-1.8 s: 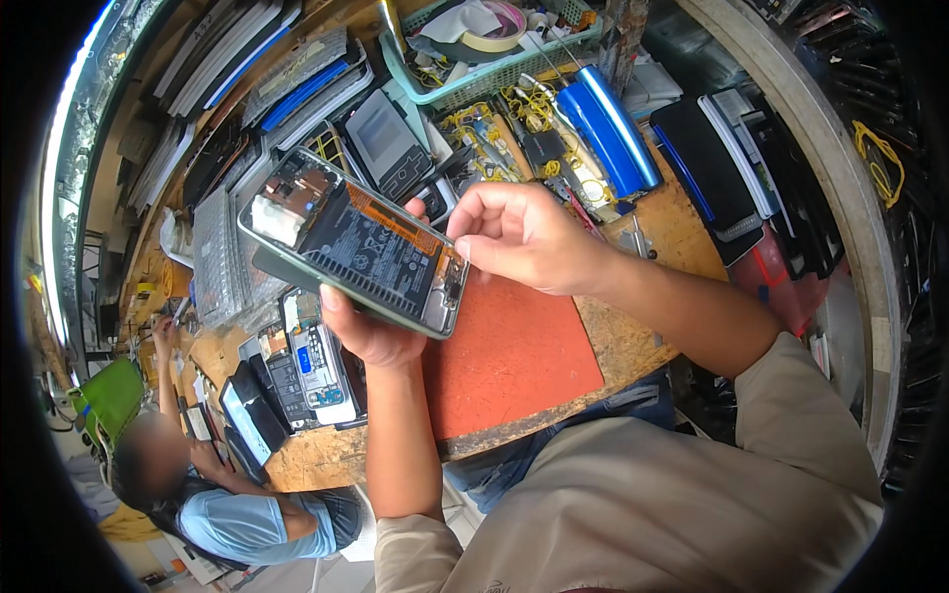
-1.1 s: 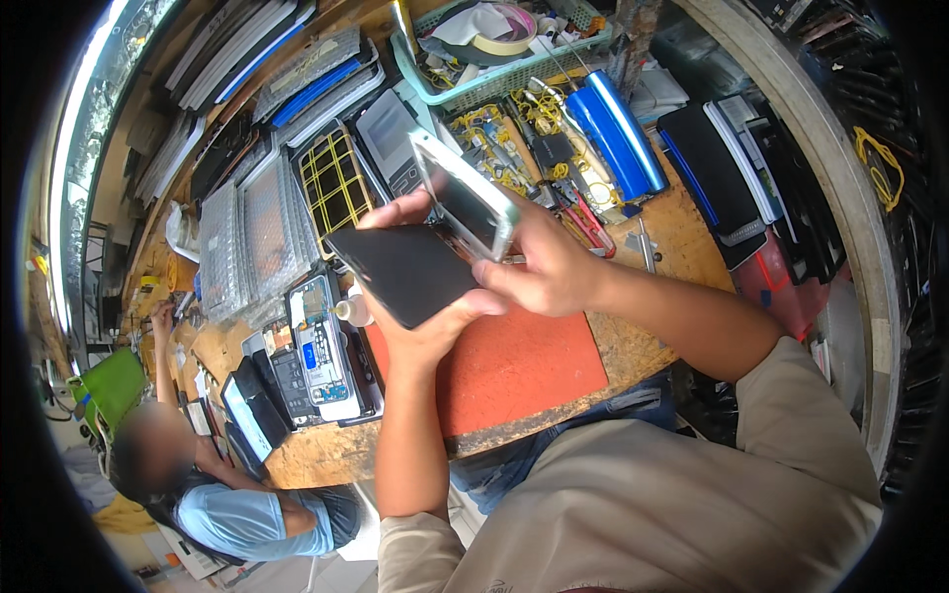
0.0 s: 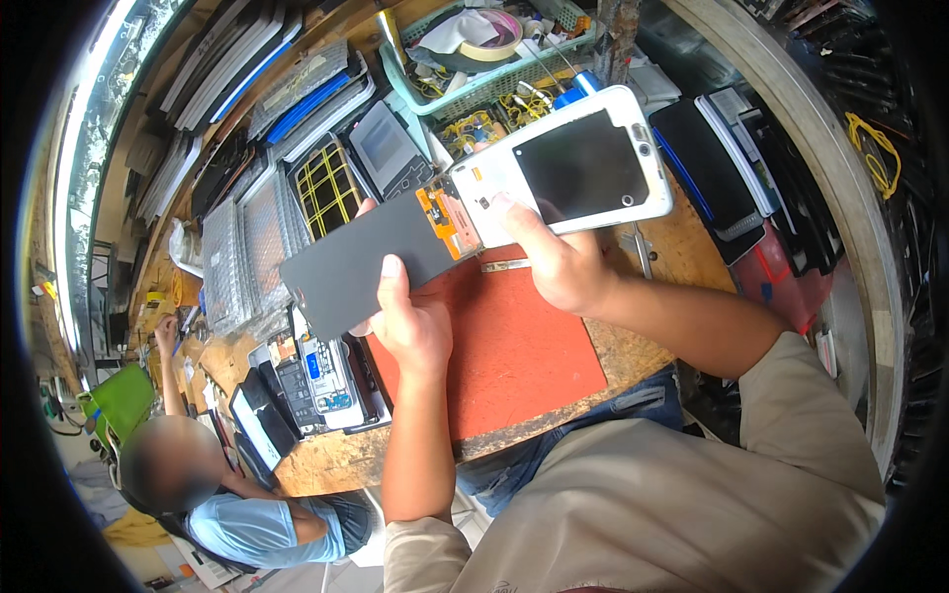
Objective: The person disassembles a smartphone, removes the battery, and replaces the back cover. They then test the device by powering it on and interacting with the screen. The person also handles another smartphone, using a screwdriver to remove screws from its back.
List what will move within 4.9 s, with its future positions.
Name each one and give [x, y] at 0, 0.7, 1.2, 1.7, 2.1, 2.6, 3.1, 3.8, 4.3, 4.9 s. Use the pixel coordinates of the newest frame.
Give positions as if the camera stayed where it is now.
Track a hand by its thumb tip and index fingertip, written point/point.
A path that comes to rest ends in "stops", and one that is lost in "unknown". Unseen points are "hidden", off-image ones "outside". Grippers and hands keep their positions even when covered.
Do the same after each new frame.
opened smartphone body with green frame: [560, 166] [568, 170] [495, 298] [489, 354] [498, 349] stops
black display panel with orange flex cable: [378, 258] [344, 273] [345, 284] [385, 268] [389, 261] [476, 240] [481, 262] [524, 269] [520, 263] [493, 252]
left hand: [386, 259]/[365, 205] [313, 283]/[323, 224] [326, 305]/[348, 248] [363, 282]/[391, 226] [370, 272]/[386, 219] [477, 240]/[451, 201] [439, 228]/[429, 220] [470, 248]/[461, 239] [465, 248]/[456, 235] [452, 249]/[445, 238]
right hand: [501, 203]/[476, 186] [520, 220]/[491, 125] [507, 326]/[493, 255] [484, 381]/[468, 327] [467, 335]/[444, 305] [474, 215]/[464, 214] [480, 245]/[482, 241] [508, 254]/[518, 248] [507, 249]/[514, 243] [502, 261]/[511, 253]

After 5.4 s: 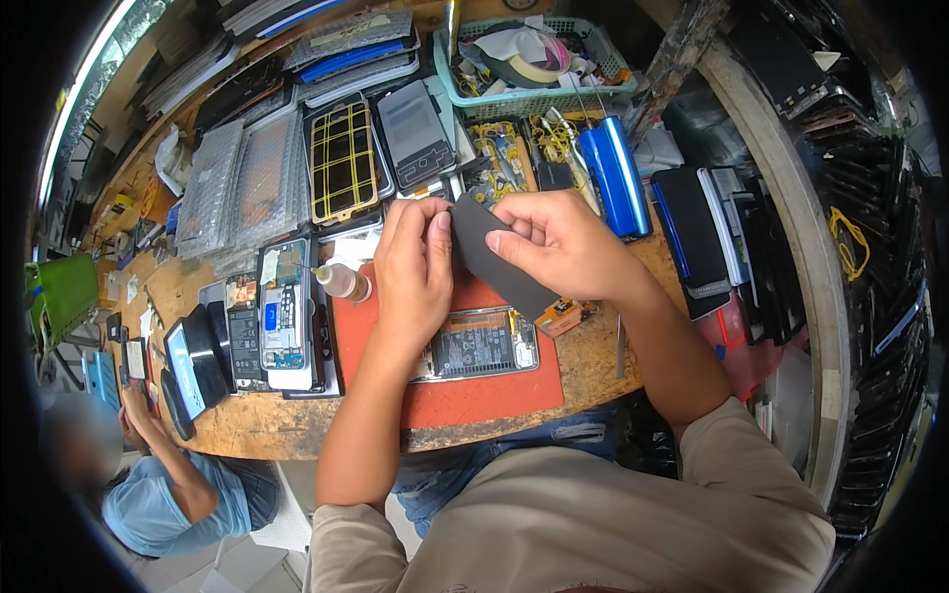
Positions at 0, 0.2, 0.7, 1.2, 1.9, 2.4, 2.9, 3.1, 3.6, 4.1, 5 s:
black display panel with orange flex cable: [504, 261] [500, 264] [505, 267] [506, 262] [509, 268] [518, 270] [519, 262] [509, 259] [506, 258] [518, 297] [513, 288]
left hand: [444, 214]/[443, 211] [436, 215]/[438, 214] [437, 212]/[453, 221] [443, 219]/[437, 212] [443, 218]/[453, 231] [449, 226]/[463, 235] [462, 224]/[461, 221] [450, 229]/[452, 234] [438, 221]/[443, 224] [360, 203]/[359, 200] [475, 236]/[466, 233]
right hand: [495, 245]/[498, 243] [492, 245]/[493, 245] [492, 245]/[496, 247] [493, 242]/[497, 242] [496, 246]/[492, 242] [504, 250]/[502, 248] [502, 239]/[502, 237] [500, 245]/[496, 235] [499, 246]/[496, 235] [497, 276]/[522, 274] [493, 227]/[499, 222]

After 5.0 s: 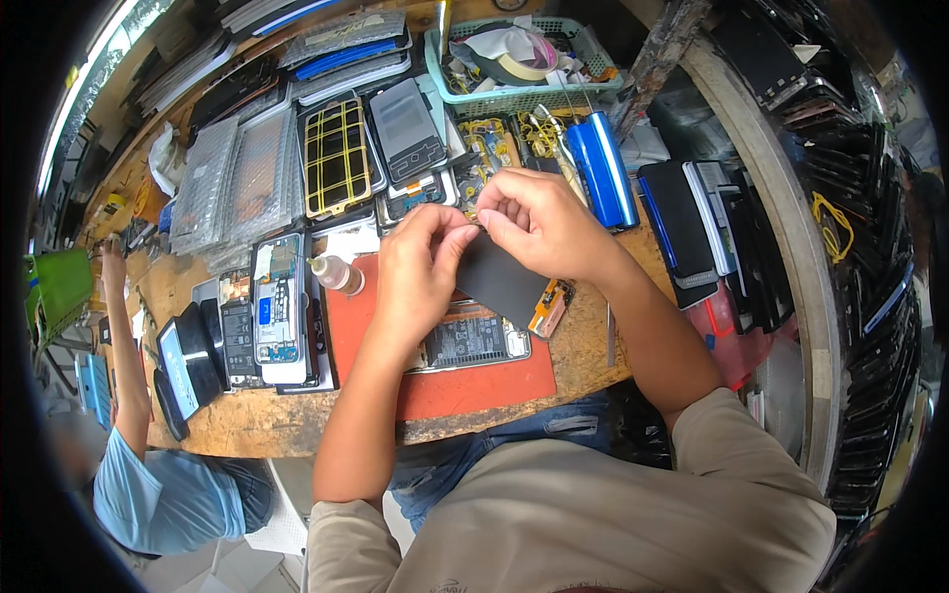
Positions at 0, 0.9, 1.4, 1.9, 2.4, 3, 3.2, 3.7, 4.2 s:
black display panel with orange flex cable: [504, 279] [503, 274] [505, 277] [511, 280] [525, 208] [434, 157] [433, 157] [424, 161] [426, 161]
left hand: [466, 228]/[458, 226] [445, 207]/[427, 225] [434, 199]/[424, 224] [425, 188]/[420, 207] [497, 228]/[501, 217] [422, 203]/[421, 187] stops
right hand: [484, 219]/[489, 214] [466, 131]/[472, 129] [494, 168]/[503, 156] [526, 319]/[546, 250] [558, 209]/[553, 207] [518, 200]/[508, 205] [509, 212]/[515, 213] [514, 192]/[505, 201] [523, 189]/[508, 204]

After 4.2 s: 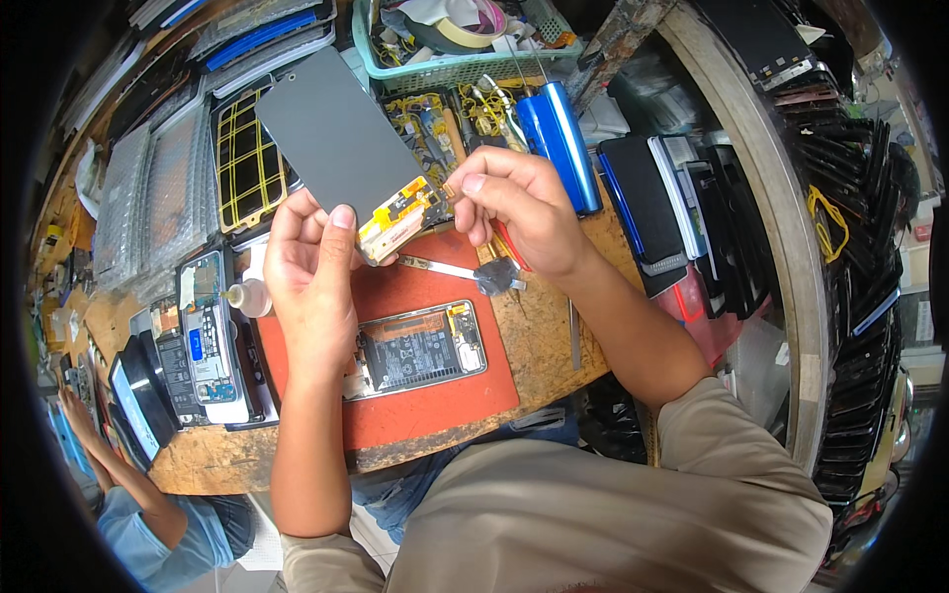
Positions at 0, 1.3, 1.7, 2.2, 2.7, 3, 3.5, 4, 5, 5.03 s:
opened smartphone body with green frame: [409, 350] [409, 350] [409, 350] [409, 350] [379, 396] [348, 326] [361, 269] [378, 219] [352, 222] [350, 221]
black display panel with orange flex cable: [347, 153] [370, 163] [404, 157] [450, 136] [495, 119] [489, 121] [492, 120] [508, 116] [528, 112] [528, 113]
left hand: [343, 205]/[343, 188] [363, 213]/[363, 195] [392, 222]/[383, 202] [339, 268]/[328, 213] [371, 426]/[306, 341] [322, 269]/[289, 228] [359, 293]/[351, 228] [293, 213]/[379, 164] [274, 227]/[360, 157] [272, 228]/[355, 156]
right hand: [466, 178]/[448, 196] [442, 197]/[432, 206] [483, 145]/[405, 173] [480, 138]/[403, 159] [523, 104]/[445, 123] [510, 114]/[445, 127] [504, 125]/[444, 128] [516, 127]/[460, 127] [531, 131]/[474, 123] [533, 131]/[475, 122]

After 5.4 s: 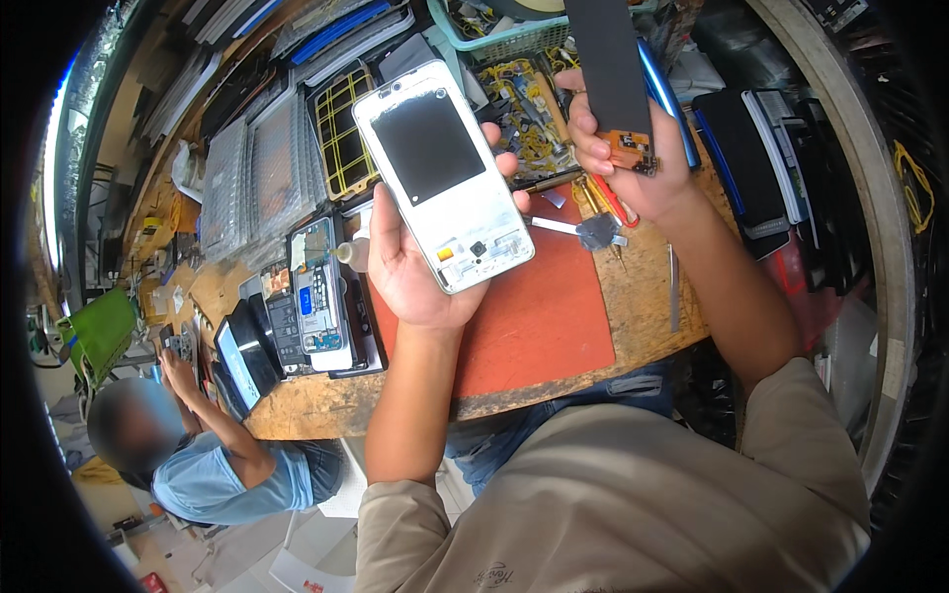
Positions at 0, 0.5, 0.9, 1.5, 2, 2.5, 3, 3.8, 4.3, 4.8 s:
opened smartphone body with green frame: [445, 176] [435, 177] [438, 176] [444, 178] [450, 205] [450, 214] [465, 194] [464, 151] [476, 85] [434, 76]
black display panel with orange flex cable: [611, 71] [603, 76] [604, 75] [549, 100] [487, 164] [483, 169] [476, 181] hidden hidden hidden
left hand: [367, 187]/[437, 115] [358, 193]/[425, 116] [360, 194]/[426, 118] [375, 190]/[440, 124] [408, 191]/[463, 149] [409, 193]/[468, 149] [411, 190]/[476, 149] [467, 169]/[404, 135] [478, 174]/[457, 150] [502, 168]/[479, 140]
right hand: [618, 85]/[562, 80] [614, 80]/[555, 82] [616, 81]/[555, 81] [589, 98]/[554, 95] [522, 183]/[512, 162] [518, 191]/[509, 169] [506, 193]/[514, 158] [509, 215]/[518, 203] [502, 95]/[501, 99] [453, 85]/[472, 63]

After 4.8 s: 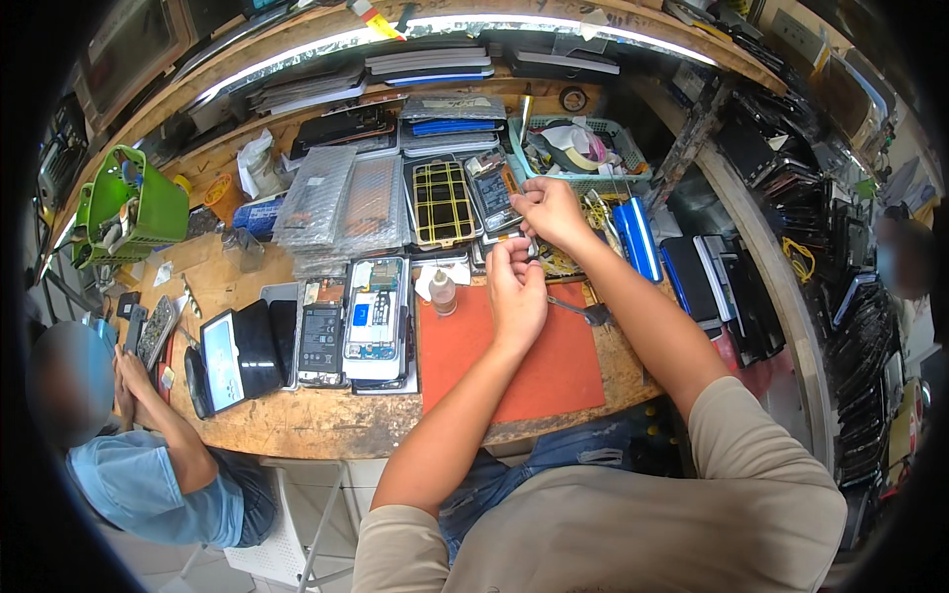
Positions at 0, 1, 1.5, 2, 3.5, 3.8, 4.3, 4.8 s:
orange-backed display panel with white label: [346, 125] [346, 125] [346, 125] [346, 125] [368, 115] [368, 112] [374, 102] [331, 154]
left hand: [535, 265]/[524, 242] [542, 475]/[550, 468] [419, 549]/[408, 516] [424, 554]/[449, 514] [357, 140]/[354, 138] [362, 140]/[359, 134] [337, 139]/[348, 122] [350, 237]/[351, 231]
right hand: [512, 200]/[522, 189] outside [554, 497]/[525, 480] [570, 438]/[560, 409] unknown

